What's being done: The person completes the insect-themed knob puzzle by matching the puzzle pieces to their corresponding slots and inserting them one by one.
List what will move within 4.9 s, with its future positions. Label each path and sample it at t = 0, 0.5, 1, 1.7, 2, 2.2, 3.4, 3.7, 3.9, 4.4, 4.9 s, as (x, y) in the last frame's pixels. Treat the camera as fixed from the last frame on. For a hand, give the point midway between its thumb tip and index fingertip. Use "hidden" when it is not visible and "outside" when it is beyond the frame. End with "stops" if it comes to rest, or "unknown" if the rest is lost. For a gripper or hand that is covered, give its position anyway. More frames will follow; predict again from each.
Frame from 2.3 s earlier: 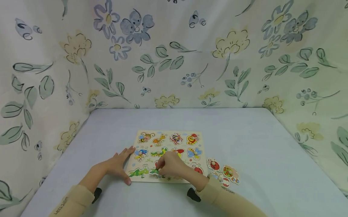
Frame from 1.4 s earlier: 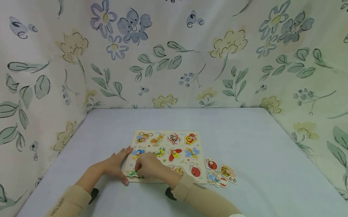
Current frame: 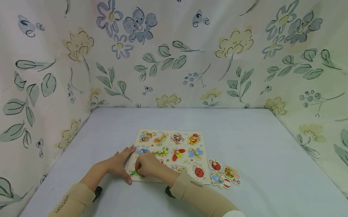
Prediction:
right hand: (136, 173) (137, 173) (146, 171) (164, 173) (172, 171) (178, 171) (206, 174) (212, 177) (216, 177) (220, 182) (219, 181)

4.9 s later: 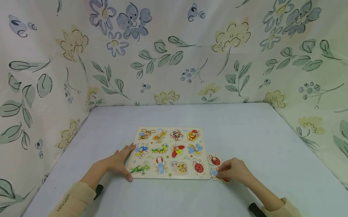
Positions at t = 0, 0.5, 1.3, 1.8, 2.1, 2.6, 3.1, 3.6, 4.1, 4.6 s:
blue and red stag beetle puzzle piece: (219, 175) (217, 174) (211, 171) (201, 168) (194, 169) (184, 169) (173, 168) (165, 167) (161, 167) (160, 167)
right hand: (218, 176) (218, 176) (211, 171) (200, 168) (193, 168) (182, 168) (171, 168) (164, 167) (159, 167) (157, 167)

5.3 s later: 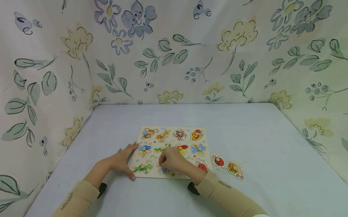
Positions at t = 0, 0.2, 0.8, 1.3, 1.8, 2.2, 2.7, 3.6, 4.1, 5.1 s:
right hand: (160, 167) (160, 168) (163, 167) (173, 169) (187, 168) (195, 169) (209, 170) (232, 168) (234, 173) (234, 172)

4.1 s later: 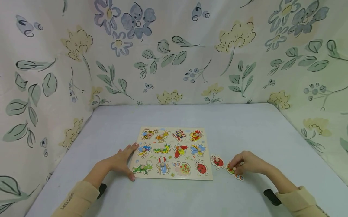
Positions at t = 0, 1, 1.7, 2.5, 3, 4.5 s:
pink and yellow snail puzzle piece: (235, 171) (235, 170) (222, 171) (203, 168) (192, 168) (182, 169)
right hand: (233, 173) (233, 172) (220, 173) (199, 168) (190, 169) (180, 170)

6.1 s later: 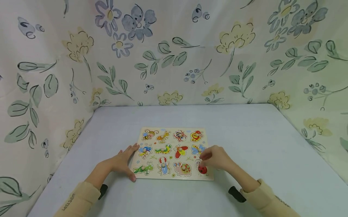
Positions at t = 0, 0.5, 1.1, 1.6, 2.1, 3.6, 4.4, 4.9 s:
red ladybug puzzle piece: (219, 161) (219, 161) (219, 162) (219, 161) (218, 162) (205, 167) stops
right hand: (200, 164) (210, 161) (215, 163) (217, 162) (215, 163) (204, 167) (200, 169) (199, 170)

